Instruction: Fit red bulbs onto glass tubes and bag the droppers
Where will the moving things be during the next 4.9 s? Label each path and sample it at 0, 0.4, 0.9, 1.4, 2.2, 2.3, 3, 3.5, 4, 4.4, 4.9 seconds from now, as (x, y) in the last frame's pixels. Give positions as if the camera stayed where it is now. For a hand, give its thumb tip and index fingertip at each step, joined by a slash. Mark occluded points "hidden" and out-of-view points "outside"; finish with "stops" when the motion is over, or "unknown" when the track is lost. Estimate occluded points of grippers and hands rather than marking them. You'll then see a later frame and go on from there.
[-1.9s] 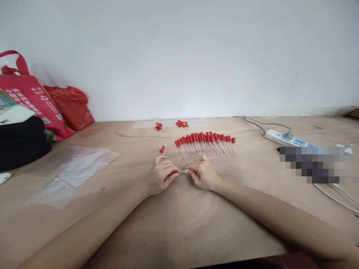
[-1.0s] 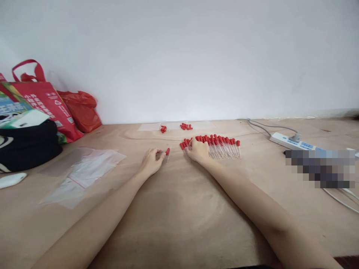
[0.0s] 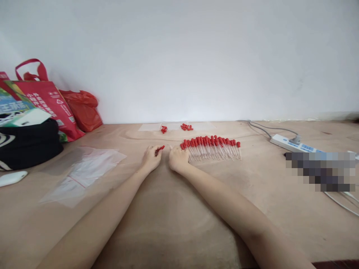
red rubber bulb: (160, 149) (167, 155) (181, 164) (181, 169) (180, 173) (180, 172) (193, 140) hidden hidden hidden hidden
clear glass tube: (171, 150) (192, 159) (190, 166) (189, 169) (188, 172) (188, 172) (193, 149) hidden hidden hidden hidden
left hand: (161, 150)/(163, 148) (170, 157)/(171, 156) (181, 165)/(185, 166) (183, 169)/(185, 171) (185, 174)/(185, 175) (185, 174)/(185, 174) (171, 160)/(166, 152) (171, 162)/(167, 154) (169, 171)/(168, 161) (169, 171)/(168, 162) (108, 162)/(94, 164)
right hand: (174, 156)/(174, 152) (193, 158)/(192, 159) (198, 167)/(196, 169) (198, 170)/(194, 172) (194, 173)/(192, 176) (193, 172)/(192, 176) (193, 145)/(193, 140) (192, 152)/(192, 149) (212, 182)/(206, 168) (212, 180)/(206, 168) (212, 178)/(206, 168)

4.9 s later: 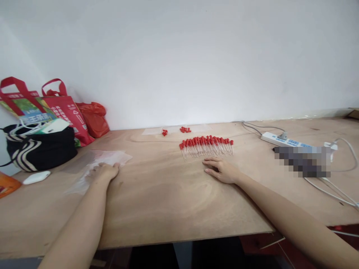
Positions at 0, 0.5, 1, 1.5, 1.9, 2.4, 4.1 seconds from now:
clear zip bag: (109, 161) (111, 160) (176, 170) (194, 197) (184, 185) (180, 172) (184, 174)
left hand: (118, 162)/(105, 164) (122, 160)/(113, 168) (173, 166)/(176, 167) (196, 201)/(204, 195) (183, 176)/(185, 173) (191, 182)/(184, 164) (183, 183)/(184, 166)
right hand: (207, 171)/(202, 163) (207, 171)/(201, 163) (197, 169)/(194, 159) (178, 173)/(175, 166) (195, 171)/(197, 173) (194, 168)/(198, 171) unknown

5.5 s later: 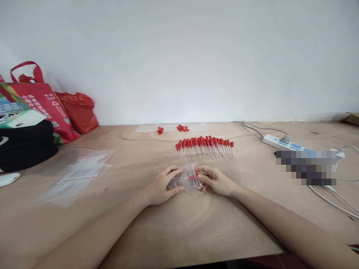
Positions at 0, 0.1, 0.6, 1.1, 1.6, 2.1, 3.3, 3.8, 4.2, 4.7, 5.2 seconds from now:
glass dropper with red bulb: hidden hidden hidden (206, 145) (210, 144) (211, 160) (187, 179) stops
glass dropper with red bulb: hidden hidden hidden hidden hidden hidden hidden (203, 142) (216, 155) (196, 170) (188, 173)
left hand: (182, 188)/(184, 172) (180, 187)/(182, 173) (176, 186)/(180, 176) (176, 187)/(176, 181) (176, 187)/(178, 179) (177, 186)/(178, 173) (177, 187)/(175, 181) (177, 187)/(178, 179) (176, 187)/(179, 174) stops
right hand: (198, 176)/(194, 176) (198, 174)/(198, 173) (202, 169)/(197, 171) (201, 144)/(204, 140) (208, 141)/(213, 131) (212, 154)/(214, 153) (207, 146)/(206, 146) (198, 138)/(199, 139) (222, 140)/(223, 144) (205, 165)/(207, 166) (196, 169)/(195, 174)

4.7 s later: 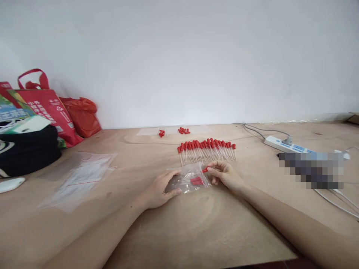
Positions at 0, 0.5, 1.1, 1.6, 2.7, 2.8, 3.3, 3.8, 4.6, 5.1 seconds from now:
glass dropper with red bulb: (199, 173) (190, 176) (188, 176) (188, 176) (189, 178) stops
glass dropper with red bulb: hidden hidden (213, 147) (218, 147) (193, 174) (192, 175) (189, 177) stops
glass dropper with red bulb: hidden hidden hidden hidden (179, 155) (179, 155) (179, 155) (180, 154) (219, 158) (203, 166)
right hand: (207, 168)/(210, 168) (199, 171)/(198, 177) (209, 147)/(212, 148) (214, 147)/(221, 137) (201, 170)/(199, 172) (200, 170)/(200, 171) (202, 169)/(204, 176) (179, 156)/(179, 151) (218, 156)/(224, 147) (206, 163)/(208, 163)

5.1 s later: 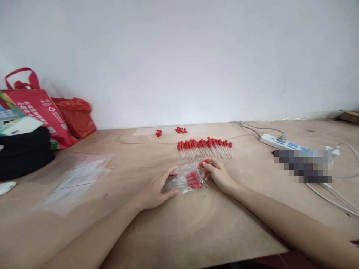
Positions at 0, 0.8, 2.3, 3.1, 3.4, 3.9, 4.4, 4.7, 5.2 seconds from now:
clear zip bag: (185, 179) (185, 179) (155, 153) stops
glass dropper with red bulb: (199, 165) (188, 173) hidden hidden hidden hidden hidden hidden hidden
clear zip bag: hidden hidden hidden (97, 169) (151, 162) (181, 202) (185, 188) stops
left hand: (175, 190)/(177, 168) (175, 190)/(177, 168) (158, 161)/(161, 157) (96, 176)/(95, 180) (131, 167)/(139, 166) (180, 176)/(187, 178) (190, 201)/(188, 176) (189, 201)/(188, 175) (188, 203)/(189, 175)
right hand: (202, 162)/(205, 162) (194, 164)/(196, 169) (201, 175)/(199, 170) (202, 176)/(199, 171) (201, 172)/(200, 170) (196, 183)/(194, 181) (198, 180)/(197, 176) (198, 179)/(202, 180) (197, 178)/(200, 180)

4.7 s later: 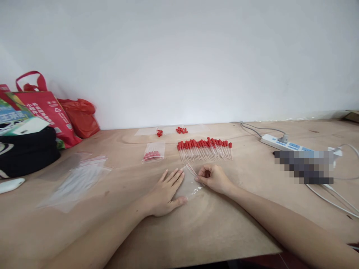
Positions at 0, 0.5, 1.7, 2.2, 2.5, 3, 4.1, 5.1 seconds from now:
clear zip bag: (184, 185) (185, 185) (186, 179) stops
glass dropper with red bulb: hidden hidden (214, 147) (216, 146) (212, 161) (194, 173) (184, 178) (185, 181)
glass dropper with red bulb: hidden hidden hidden hidden hidden hidden (222, 147) (214, 158)
left hand: (187, 200)/(187, 174) (186, 202)/(188, 175) (179, 189)/(179, 171) (179, 189)/(179, 172) (179, 188)/(178, 170) (179, 188)/(178, 167) (173, 190)/(174, 183) (173, 189)/(173, 185)
right hand: (197, 179)/(200, 179) (196, 178)/(199, 179) (213, 146)/(213, 143) (212, 148)/(219, 134) (208, 158)/(215, 151) (198, 174)/(199, 169) (217, 149)/(219, 143) (211, 157)/(218, 147)

